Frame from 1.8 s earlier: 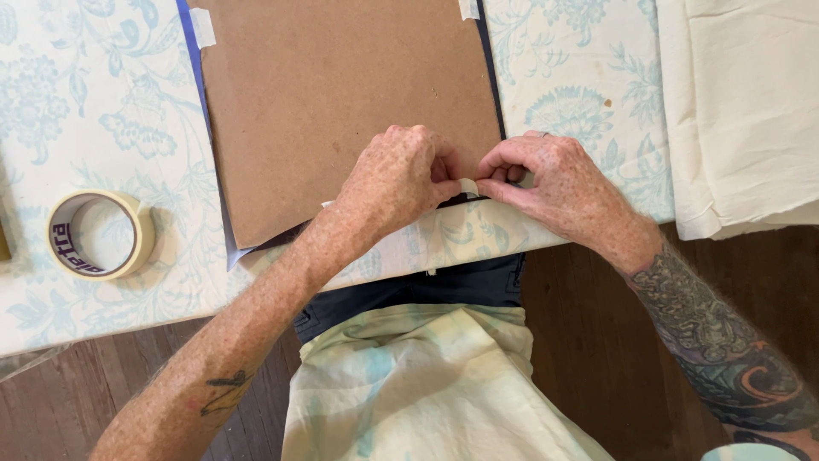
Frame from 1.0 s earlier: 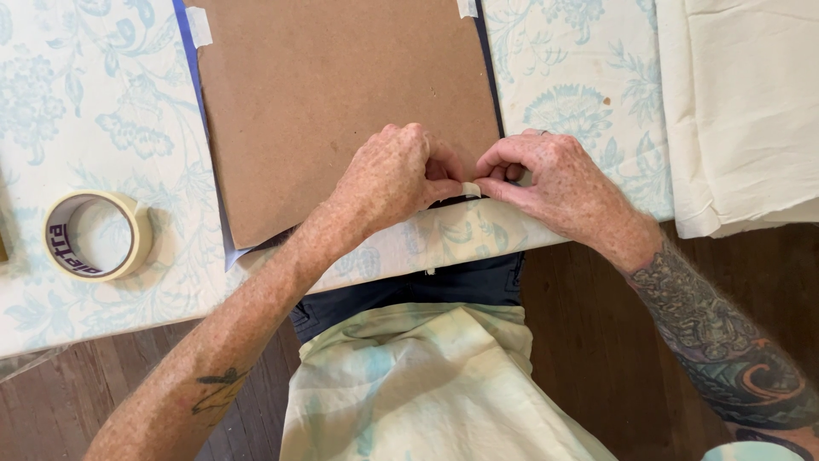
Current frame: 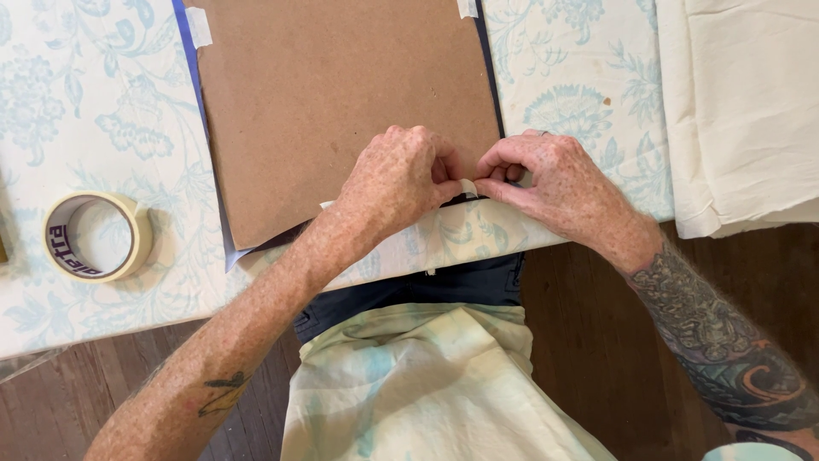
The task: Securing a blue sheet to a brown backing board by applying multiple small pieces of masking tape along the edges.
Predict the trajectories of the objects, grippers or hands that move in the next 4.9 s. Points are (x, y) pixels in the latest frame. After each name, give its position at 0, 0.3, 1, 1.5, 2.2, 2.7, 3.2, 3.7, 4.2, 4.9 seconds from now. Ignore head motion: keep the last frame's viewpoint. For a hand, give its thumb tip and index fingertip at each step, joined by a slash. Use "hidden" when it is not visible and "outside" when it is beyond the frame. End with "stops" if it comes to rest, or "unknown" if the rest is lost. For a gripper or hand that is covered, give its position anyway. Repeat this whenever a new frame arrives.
left hand: (455, 192)/(458, 186) (454, 188)/(453, 173) (454, 191)/(454, 179) (456, 197)/(464, 198) (454, 223)/(470, 192) (462, 232)/(459, 200) (451, 213)/(438, 166) (451, 192)/(447, 187) (453, 178)/(452, 182) (453, 179)/(446, 179)
right hand: (479, 187)/(482, 182) (476, 187)/(480, 182) (483, 187)/(487, 176) (484, 184)/(494, 176) (482, 188)/(498, 173) (481, 185)/(496, 174) (479, 186)/(484, 172) (478, 185)/(476, 179) (470, 188)/(482, 188) (466, 190)/(495, 193)

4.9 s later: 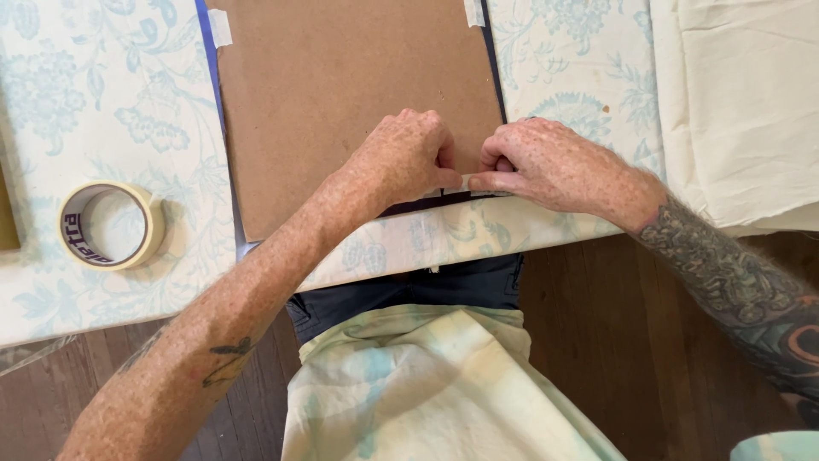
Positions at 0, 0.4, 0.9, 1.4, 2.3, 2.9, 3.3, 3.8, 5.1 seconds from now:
roll of masking tape: (110, 225) (110, 225) (110, 225) (110, 225) (110, 225) (110, 225) (110, 225) (110, 225) (136, 230)
left hand: (459, 177)/(452, 176) (456, 179)/(450, 181) (456, 177)/(446, 183) (458, 176)/(445, 184) (450, 181)/(437, 166) (458, 189)/(434, 171) (417, 189)/(422, 162) (383, 249)/(373, 206) (182, 263)/(174, 225)
right hand: (472, 187)/(500, 190) (472, 185)/(499, 189) (471, 183)/(501, 188) (468, 182)/(498, 189) (480, 185)/(493, 165) (479, 190)/(496, 164) (498, 168)/(504, 170) (466, 185)/(487, 184) (182, 254)/(140, 179)

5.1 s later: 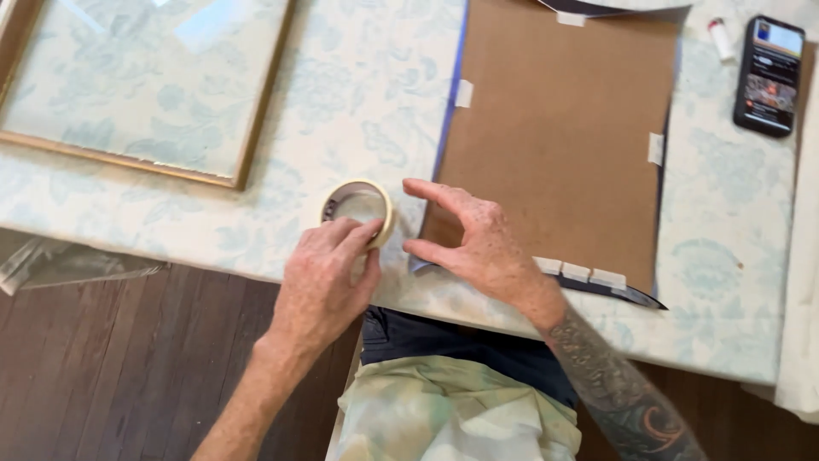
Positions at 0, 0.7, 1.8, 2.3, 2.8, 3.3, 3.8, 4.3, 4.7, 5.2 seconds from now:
roll of masking tape: (356, 215) (343, 216) (321, 217) (317, 197) stops
small piece of masking tape: hidden (401, 220) hidden (480, 316) (536, 257) (510, 247) (493, 247) (485, 249) stops
left hand: (371, 254)/(384, 223) (378, 235)/(396, 203) (351, 200)/(359, 203) (362, 206)/(366, 171) (456, 272)/(446, 255) (448, 254)/(452, 247) stops
right hand: (401, 250)/(404, 184) (422, 219)/(418, 195) (360, 235)/(357, 222) (477, 325)/(480, 302) (528, 264)/(531, 254) (512, 247)/(511, 236) (494, 246)/(492, 239) (484, 253)/(485, 241) stops

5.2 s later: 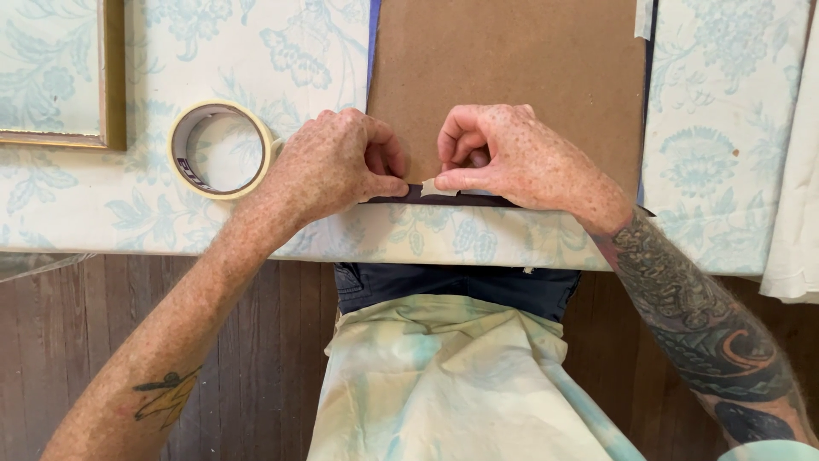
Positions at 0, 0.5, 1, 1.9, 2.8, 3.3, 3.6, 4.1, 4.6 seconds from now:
left hand: (402, 193)/(401, 180) (403, 193)/(400, 180) (403, 192)/(400, 179) (403, 192)/(398, 179) (401, 193)/(398, 180) (398, 196)/(398, 186) (403, 197)/(408, 195) (427, 198)/(426, 194) (424, 190)/(419, 194)
right hand: (434, 187)/(448, 168) (437, 188)/(447, 171) (441, 188)/(450, 171) (422, 192)/(440, 166) (453, 178)/(462, 161) (444, 192)/(443, 165) (445, 199)/(448, 186) (460, 165)/(445, 166) (440, 192)/(462, 190)

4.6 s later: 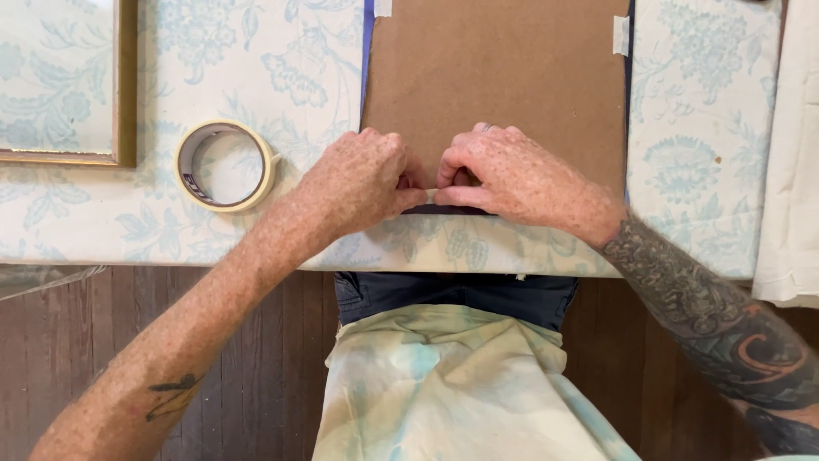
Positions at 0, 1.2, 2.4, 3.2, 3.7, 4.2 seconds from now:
left hand: (419, 198)/(414, 202) (418, 187)/(402, 192) (425, 191)/(414, 179) (419, 190)/(408, 169) (445, 250)/(433, 193) (437, 239)/(429, 195)
right hand: (434, 200)/(455, 198) (430, 209)/(452, 198) (437, 206)/(450, 189) (457, 190)/(464, 171) (480, 218)/(458, 197) (488, 199)/(471, 186)

